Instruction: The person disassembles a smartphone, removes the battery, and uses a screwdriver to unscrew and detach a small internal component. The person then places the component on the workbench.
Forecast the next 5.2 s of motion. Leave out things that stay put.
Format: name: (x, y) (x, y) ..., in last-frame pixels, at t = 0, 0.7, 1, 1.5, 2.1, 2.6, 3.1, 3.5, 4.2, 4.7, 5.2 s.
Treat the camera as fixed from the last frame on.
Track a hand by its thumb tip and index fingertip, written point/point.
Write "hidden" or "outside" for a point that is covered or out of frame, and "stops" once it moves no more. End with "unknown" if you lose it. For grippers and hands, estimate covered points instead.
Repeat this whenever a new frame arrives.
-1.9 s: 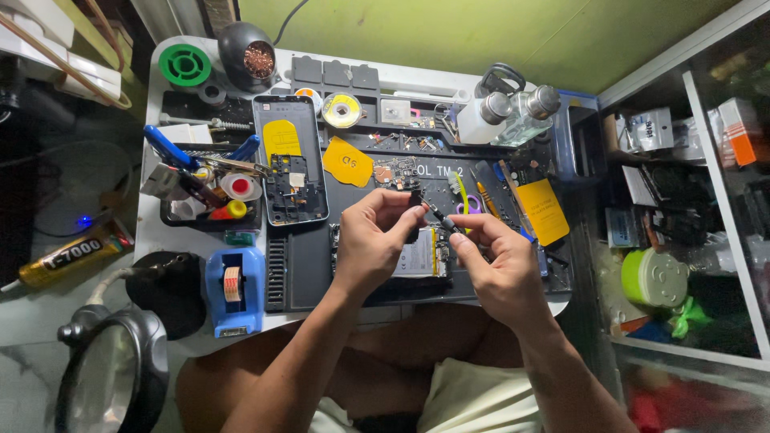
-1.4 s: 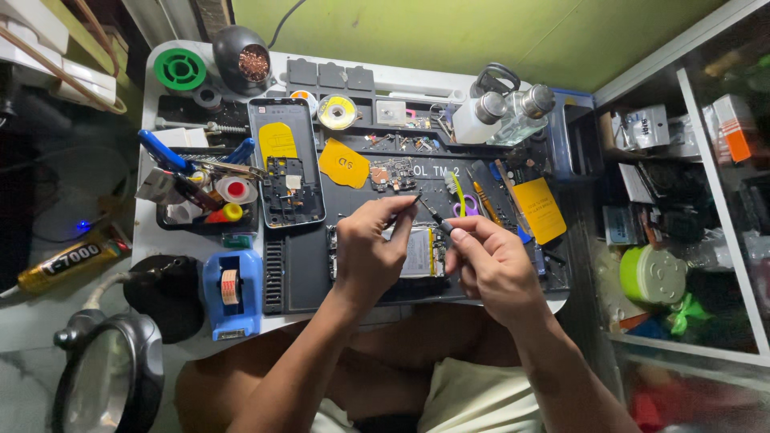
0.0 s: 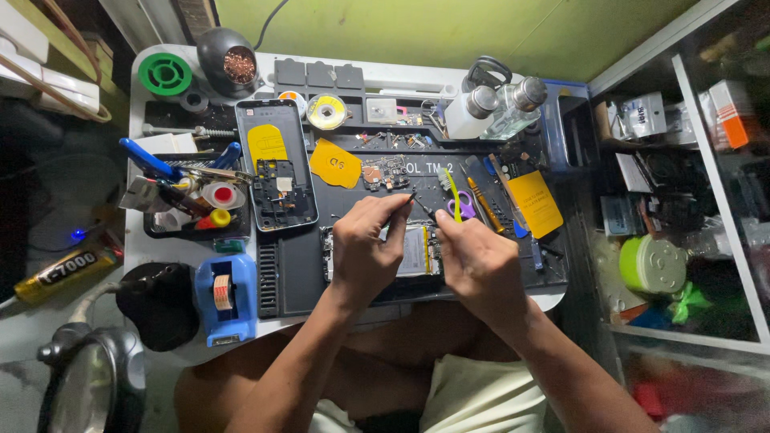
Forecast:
black precision screwdriver: (437, 220) (447, 226) (451, 236) (447, 236) (436, 225) (439, 225) (438, 224) (429, 216) (447, 229) (485, 232) (479, 230)
small black phone component: (398, 207) (395, 206) (403, 203) (400, 208) (401, 211) (399, 212) (396, 214) (397, 216) (400, 215) (405, 211) (421, 227)
left hand: (404, 205)/(413, 202) (405, 204)/(413, 196) (408, 206)/(410, 180) (410, 207)/(419, 190) (411, 209)/(422, 193) (408, 205)/(418, 192) (408, 208)/(418, 192) (407, 207)/(420, 195) (409, 208)/(422, 197) (422, 215)/(425, 186) (445, 230)/(434, 196)
right hand: (444, 227)/(435, 212) (443, 227)/(437, 210) (448, 225)/(433, 215) (450, 228)/(430, 219) (439, 232)/(427, 214) (451, 226)/(436, 214) (441, 230)/(430, 219) (446, 232)/(429, 213) (449, 238)/(432, 235) (465, 233)/(453, 224) (453, 224)/(442, 217)

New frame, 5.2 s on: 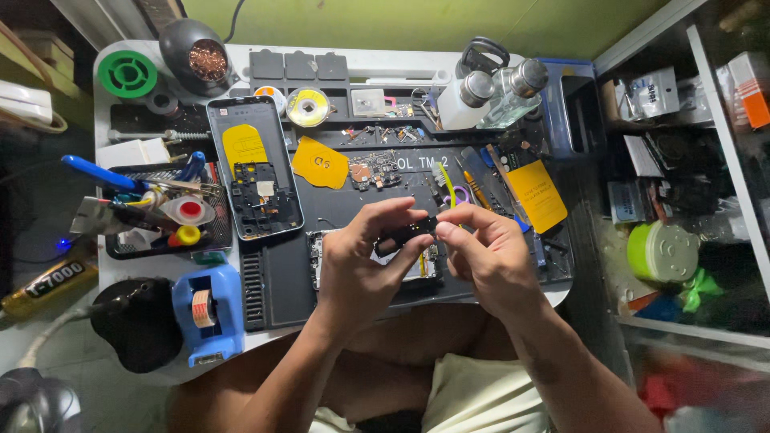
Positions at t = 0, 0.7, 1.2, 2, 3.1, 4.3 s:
black precision screwdriver: (470, 233) (474, 250) (470, 255) (490, 251) stops
small black phone component: (407, 233) (409, 247) (404, 254) (392, 208) (377, 200) (414, 208)
left hand: (431, 239)/(417, 202) (430, 241)/(437, 233) (426, 244)/(433, 239) (390, 209)/(394, 209) (370, 213)/(375, 200) (387, 181)/(371, 195)
right hand: (442, 227)/(430, 219) (444, 236)/(435, 233) (439, 239)/(432, 235) (465, 240)/(457, 231) (484, 242)/(477, 235) (485, 244)/(480, 238)

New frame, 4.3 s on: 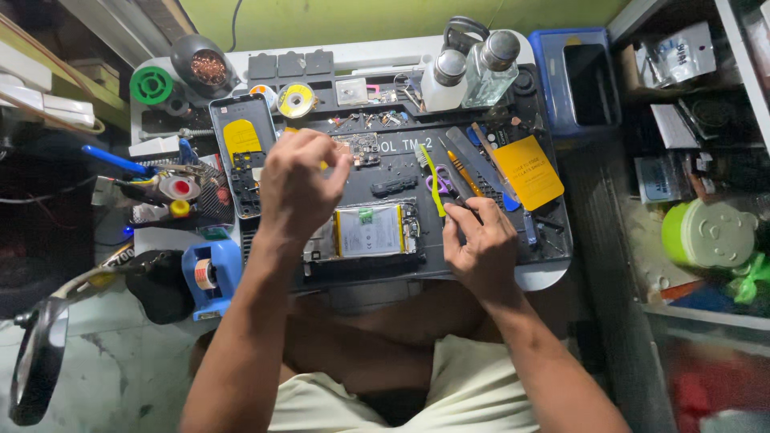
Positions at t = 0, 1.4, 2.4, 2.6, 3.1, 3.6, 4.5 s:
black precision screwdriver: (461, 225) (452, 235) (436, 217) stops
left hand: (348, 157)/(333, 170) (332, 242)/(325, 249) (412, 256)/(401, 211) (415, 254)/(401, 213) (421, 252)/(402, 213) (420, 251)/(399, 215) (420, 257)/(404, 223)
right hand: (451, 215)/(446, 209) (449, 220)/(438, 215) (451, 223)/(435, 214) (449, 223)/(433, 214) (448, 225)/(431, 216) stops

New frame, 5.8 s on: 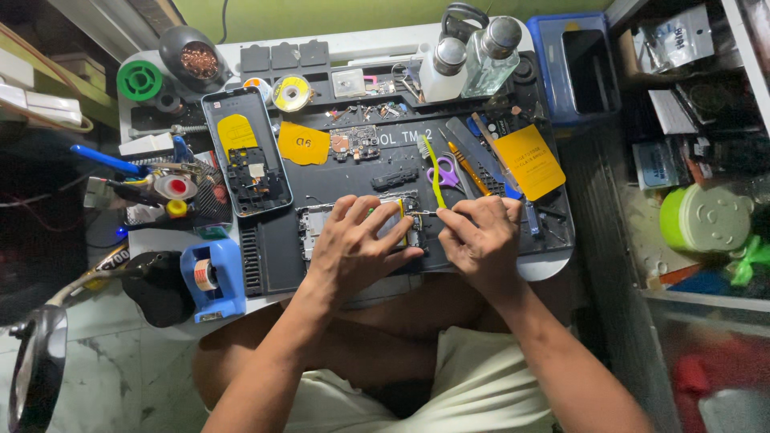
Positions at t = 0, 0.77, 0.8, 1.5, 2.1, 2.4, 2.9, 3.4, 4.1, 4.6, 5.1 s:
left hand: (420, 249)/(409, 222) (419, 248)/(408, 221) (419, 248)/(408, 221) (416, 250)/(407, 221) (419, 246)/(408, 220) (419, 245)/(409, 220) (418, 244)/(410, 219) (420, 245)/(409, 220) (416, 247)/(404, 220) (420, 246)/(406, 213) (424, 247)/(412, 204)
right hand: (453, 219)/(436, 213) (450, 219)/(436, 212) (451, 220)/(436, 213) (449, 218)/(437, 213) (450, 219)/(436, 212) (449, 219)/(433, 213) (451, 217)/(435, 211) (452, 217)/(436, 213) (442, 212)/(440, 200) (445, 210)/(447, 198) (445, 209)/(449, 198)

